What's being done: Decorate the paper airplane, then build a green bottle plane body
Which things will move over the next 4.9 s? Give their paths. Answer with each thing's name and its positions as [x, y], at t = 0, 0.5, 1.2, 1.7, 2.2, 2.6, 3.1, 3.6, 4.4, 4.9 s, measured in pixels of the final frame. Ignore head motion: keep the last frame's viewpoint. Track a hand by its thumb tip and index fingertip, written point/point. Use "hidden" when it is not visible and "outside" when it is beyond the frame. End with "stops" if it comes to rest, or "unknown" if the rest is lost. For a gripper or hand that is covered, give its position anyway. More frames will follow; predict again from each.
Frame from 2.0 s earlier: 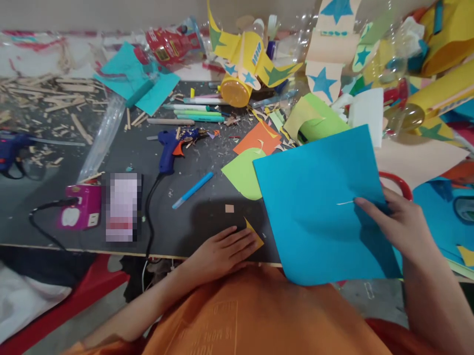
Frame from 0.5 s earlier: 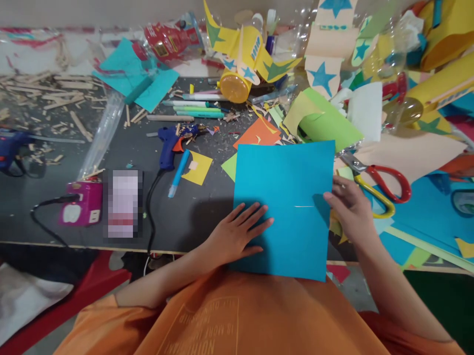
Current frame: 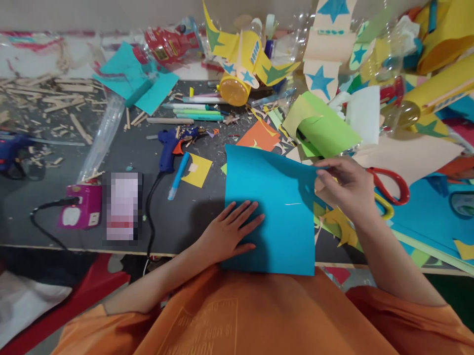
large blue paper sheet: [270, 212] [269, 219] [269, 217] [312, 182] [307, 224] [309, 224] [318, 224] [312, 212] stops
light green paper template: [224, 169] [224, 169] [224, 169] [224, 169] [224, 169] [248, 162] [244, 161] [235, 157] [243, 152] [249, 154]
left hand: [256, 245]/[263, 216] [256, 203]/[268, 178] [249, 193]/[248, 160] [235, 189]/[234, 162] [259, 221]/[267, 200] [236, 172]/[232, 158] [231, 167]/[229, 151] [218, 161]/[212, 134] [247, 169]/[251, 154] [250, 174]/[255, 158]
right hand: [317, 170]/[312, 169] [312, 191]/[304, 193] [308, 174]/[297, 167] [368, 204]/[378, 220] [379, 222]/[382, 205] [279, 181]/[286, 173] [282, 180]/[290, 184] [274, 167]/[277, 169] [267, 175]/[254, 170] [269, 178]/[256, 176]

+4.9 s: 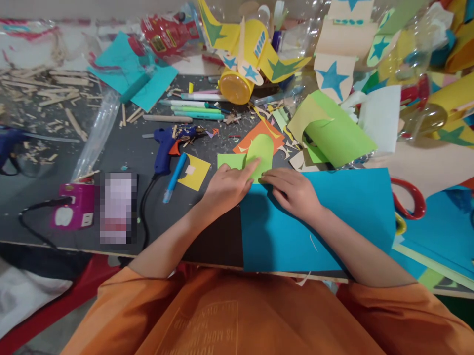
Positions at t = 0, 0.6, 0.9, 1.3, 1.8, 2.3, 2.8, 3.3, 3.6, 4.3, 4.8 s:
large blue paper sheet: [317, 221] [317, 221] [317, 221] [314, 222] [307, 229] [304, 227] stops
black pen: [330, 170] [330, 170] [330, 170] [330, 170] [330, 170] [330, 170] [330, 170] [341, 148] [324, 165] [351, 174] [389, 186]
curled green paper sheet: [340, 127] [340, 127] [340, 127] [340, 127] [340, 127] [340, 127] [349, 117] [354, 114] [337, 121] stops
left hand: [251, 179]/[257, 162] [262, 210]/[264, 192] [263, 209]/[266, 190] [261, 209]/[267, 191] [257, 208]/[264, 187] [258, 208]/[264, 186] stops
right hand: [271, 185]/[257, 182] [271, 185]/[258, 183] [271, 184]/[261, 183] [278, 207]/[272, 182] [274, 215]/[269, 184] [272, 214]/[266, 185] [319, 170]/[314, 153] [353, 156]/[347, 156] [322, 170]/[322, 168] unknown

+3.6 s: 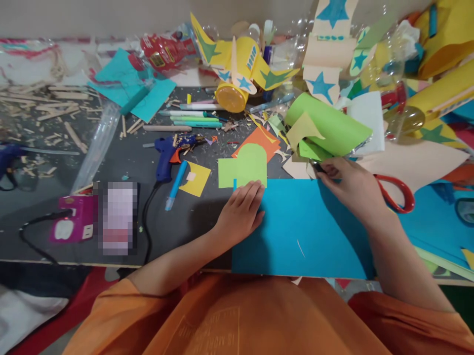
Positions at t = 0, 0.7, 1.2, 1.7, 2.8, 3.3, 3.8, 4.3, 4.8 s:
black pen: [318, 166] [342, 172] [376, 182] [308, 183] [311, 178] [312, 178] [312, 178] [283, 174] [263, 127]

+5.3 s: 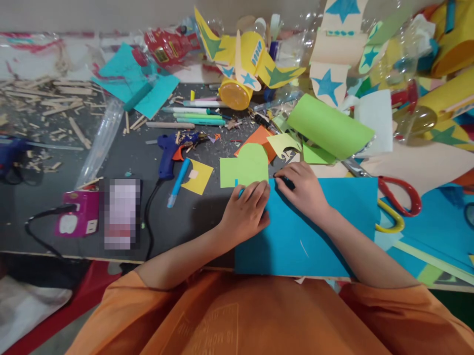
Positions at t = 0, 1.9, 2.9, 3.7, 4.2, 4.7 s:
large blue paper sheet: [306, 227] [283, 221] [288, 225] stops
left hand: [266, 208]/[270, 187] [253, 175]/[265, 183] [252, 171]/[253, 175] [250, 173]/[249, 168] [246, 176]/[249, 173] [245, 173]/[243, 167]
right hand: [277, 177]/[273, 181] [268, 166]/[266, 172] [273, 176]/[289, 182] [272, 176]/[280, 182] [273, 174]/[275, 179] [273, 173]/[275, 178]

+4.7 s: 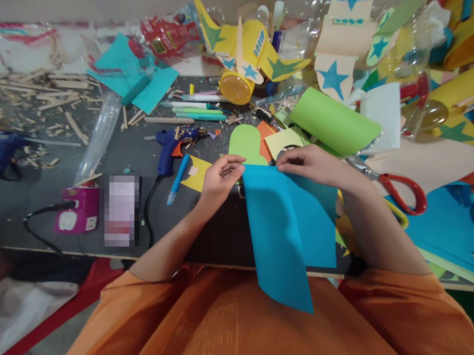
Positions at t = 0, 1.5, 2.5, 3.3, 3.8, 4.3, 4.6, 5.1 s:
large blue paper sheet: [290, 221] [292, 218] [292, 215] stops
left hand: [245, 169]/[244, 164] [249, 175]/[253, 171] [247, 182]/[248, 179] [243, 203]/[249, 175] [234, 188]/[251, 175] [243, 182]/[250, 177] [243, 183]/[250, 177] [245, 187]/[251, 178]
right hand: [275, 170]/[276, 175] [278, 167]/[278, 174] [282, 164]/[277, 172] [252, 205]/[243, 199] [254, 259]/[239, 246] [259, 268]/[244, 267] [302, 198]/[295, 185] [276, 205]/[284, 205]

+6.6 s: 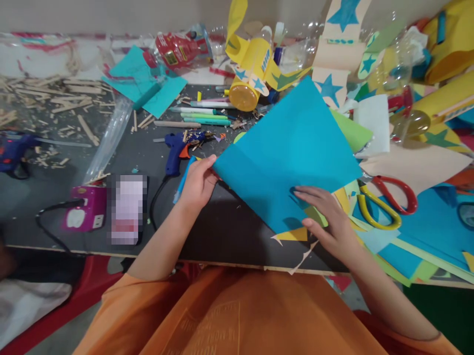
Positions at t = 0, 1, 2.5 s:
large blue paper sheet: [290, 160] [278, 142] [270, 168]
red and yellow scissors: [376, 189] [370, 187] [351, 201]
left hand: [215, 155]/[220, 166] [230, 171]/[231, 149] [222, 167]/[221, 140]
right hand: [298, 219]/[290, 195] [374, 204]/[373, 184] [362, 201]/[325, 209]

